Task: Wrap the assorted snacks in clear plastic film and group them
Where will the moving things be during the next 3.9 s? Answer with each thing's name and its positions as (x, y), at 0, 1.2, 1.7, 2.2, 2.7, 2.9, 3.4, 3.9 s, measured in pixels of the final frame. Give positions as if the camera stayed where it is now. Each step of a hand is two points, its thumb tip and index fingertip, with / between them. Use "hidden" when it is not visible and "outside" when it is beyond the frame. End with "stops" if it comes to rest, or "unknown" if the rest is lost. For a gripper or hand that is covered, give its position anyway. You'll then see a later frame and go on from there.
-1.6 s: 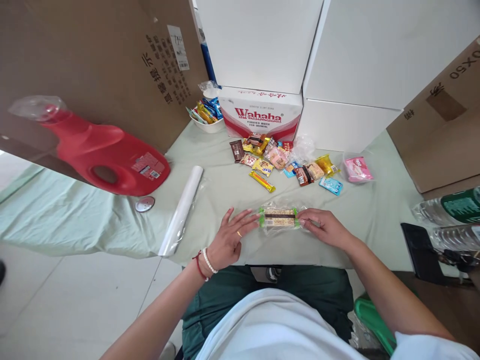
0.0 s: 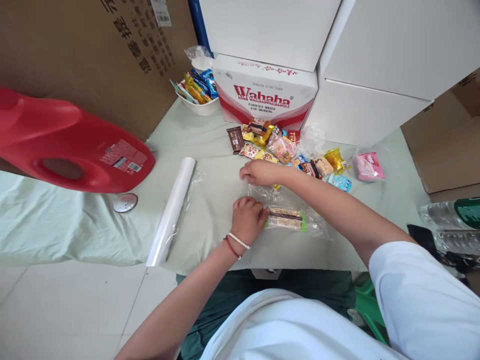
green-edged cracker packet: (284, 219) (284, 215) (284, 215) (284, 215) (284, 215) (284, 215) (273, 210) (286, 217)
clear plastic film sheet: (289, 213) (285, 214) (285, 213) (285, 212) (288, 212) (288, 211) (273, 208) (293, 218)
left hand: (265, 210)/(263, 215) (249, 208)/(246, 220) (247, 205)/(246, 215) (234, 203)/(227, 199) (265, 195)/(255, 183) (267, 193)/(254, 175) (259, 198)/(259, 198) (288, 229)/(285, 210)
right hand: (250, 180)/(244, 180) (300, 211)/(302, 209) (313, 213)/(315, 210) (301, 187)/(300, 185) (284, 189)/(285, 190) (283, 188)/(281, 190) (281, 221)/(266, 216) (300, 253)/(291, 245)

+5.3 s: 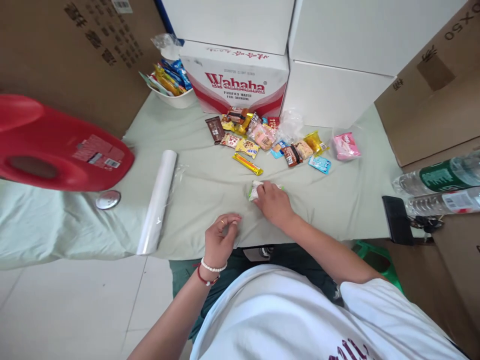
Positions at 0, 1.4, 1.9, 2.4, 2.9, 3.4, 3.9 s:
green-edged cracker packet: (263, 190) hidden (344, 141) stops
roll of plastic film: (157, 201) (157, 201) (168, 203) (201, 204) (227, 218) (223, 222) (242, 233)
clear plastic film sheet: (263, 190) hidden (344, 141) stops
clear plastic film sheet: hidden hidden hidden hidden hidden (259, 222) (286, 227)
left hand: (235, 221)/(241, 222) (123, 233)/(126, 230) (179, 212)/(170, 217) (213, 218)/(201, 220) (207, 217)/(228, 217) (222, 223)/(233, 212) (243, 216)/(246, 218)

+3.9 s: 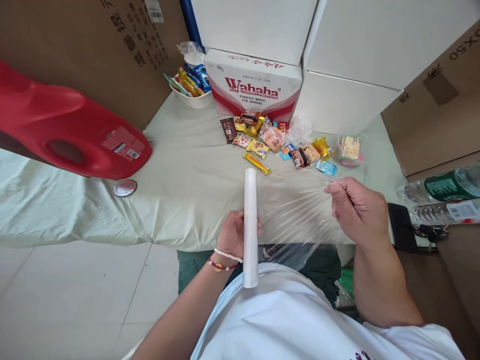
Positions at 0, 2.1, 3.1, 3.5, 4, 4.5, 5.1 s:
roll of plastic film: (251, 227) (221, 215) (224, 198) (217, 200) (220, 200) (213, 205) (203, 204)
pink snack packet: (274, 138) (274, 138) (270, 138) (275, 135) (253, 193) stops
white bowl of snack packets: (193, 88) (191, 90) (181, 131) stops
clear plastic film sheet: (294, 222) (272, 207) (272, 207) (272, 207) (267, 207) (261, 208) (257, 207)
left hand: (253, 210)/(254, 213) (203, 120)/(196, 108) (230, 218)/(242, 205) (223, 216)/(216, 200) (225, 216)/(222, 201) (214, 215)/(206, 209) (209, 207)/(201, 207)
right hand: (331, 186)/(328, 200) (339, 187)/(339, 190) (270, 142)/(274, 135) (270, 144)/(276, 139) (253, 203)/(254, 200) (257, 202)/(251, 189) (258, 205)/(252, 189)

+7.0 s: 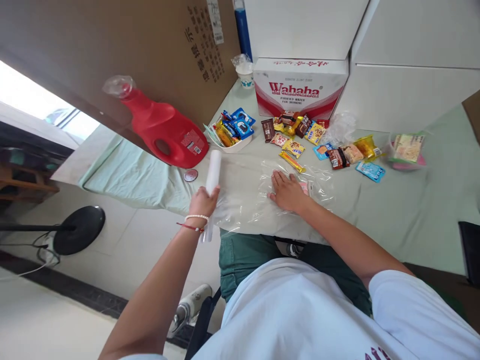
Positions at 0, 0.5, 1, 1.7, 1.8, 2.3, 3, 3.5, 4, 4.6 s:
roll of plastic film: (211, 193) (213, 183) (211, 188) stops
clear plastic film sheet: (281, 193) (289, 195) (295, 195) (301, 199) (302, 200) (303, 199) (300, 204) (296, 200) (292, 188) (293, 184)
left hand: (216, 186)/(209, 193) (220, 185)/(209, 184) (249, 195)/(256, 190) (272, 209)/(292, 210) (268, 203)/(282, 205) (254, 202)/(265, 193) (262, 206)/(274, 201) (265, 203)/(266, 206) (262, 187)/(259, 192) (261, 187)/(259, 192)
right hand: (270, 193)/(271, 178) (267, 191)/(269, 178) (285, 213)/(279, 206) (282, 241)/(270, 230) (282, 241)/(270, 230) (291, 242)/(279, 229) (296, 244)/(285, 228) (327, 214)/(319, 211) (321, 177)/(323, 179) (281, 162)/(282, 164)

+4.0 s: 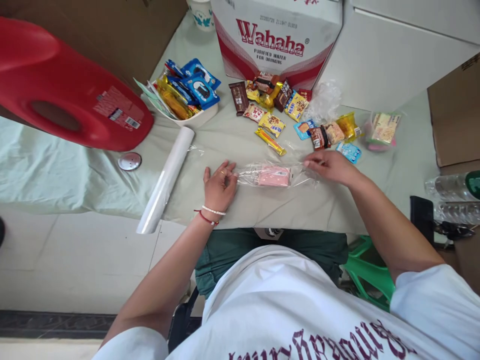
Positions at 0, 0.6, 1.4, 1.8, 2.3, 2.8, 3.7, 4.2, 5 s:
clear plastic film sheet: (274, 176) (275, 173) (276, 170) (276, 171) (272, 170) (273, 171) (268, 172) (268, 168) (269, 172)
left hand: (236, 174)/(233, 181) (236, 174)/(233, 180) (237, 180)/(241, 181) (244, 166)/(244, 152) (244, 160)/(244, 163) (254, 172)/(251, 171) (242, 153)/(238, 151) (245, 144)/(241, 151) (265, 150)/(265, 151)
right hand: (305, 161)/(306, 163) (259, 143)/(260, 145) (271, 144)/(271, 143) (277, 137)/(278, 137) (277, 184)/(264, 184) (276, 185)/(265, 183) (281, 188)/(263, 185) (268, 181)/(259, 172) (271, 189)/(259, 176)

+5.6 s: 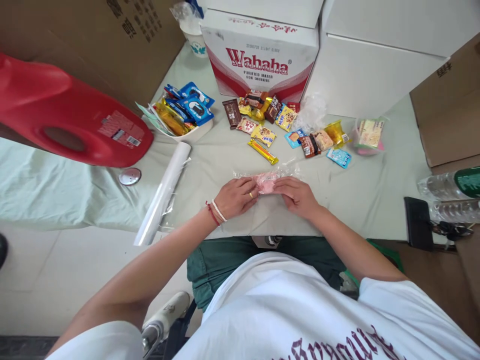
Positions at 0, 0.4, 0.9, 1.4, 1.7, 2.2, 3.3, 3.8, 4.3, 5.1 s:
roll of plastic film: (163, 193) (163, 193) (163, 193) (163, 193) (163, 193) (163, 193) (163, 193) (163, 193) (162, 193) (218, 201)
pink snack packet: (266, 184) (267, 185) (264, 185) (262, 184) (269, 185) (262, 185) (300, 171) (346, 149) (390, 128) (390, 128)
clear plastic film sheet: (267, 181) (266, 184) (264, 184) (265, 184) (275, 189) (263, 186) (300, 171) (346, 149) (390, 128) (390, 128)
left hand: (256, 199)/(260, 193) (254, 197)/(262, 194) (248, 192)/(252, 188) (251, 180)/(249, 180) (285, 207)/(275, 184) (281, 205)/(274, 182) (264, 195)/(259, 194) (238, 213)/(237, 212) (136, 207)/(135, 210) (220, 215)/(217, 211)
right hand: (282, 191)/(266, 191) (278, 173)/(272, 174) (283, 187)/(276, 183) (269, 191)/(258, 188) (291, 182)/(287, 173) (271, 178)/(272, 178) (297, 176)/(297, 163) unknown

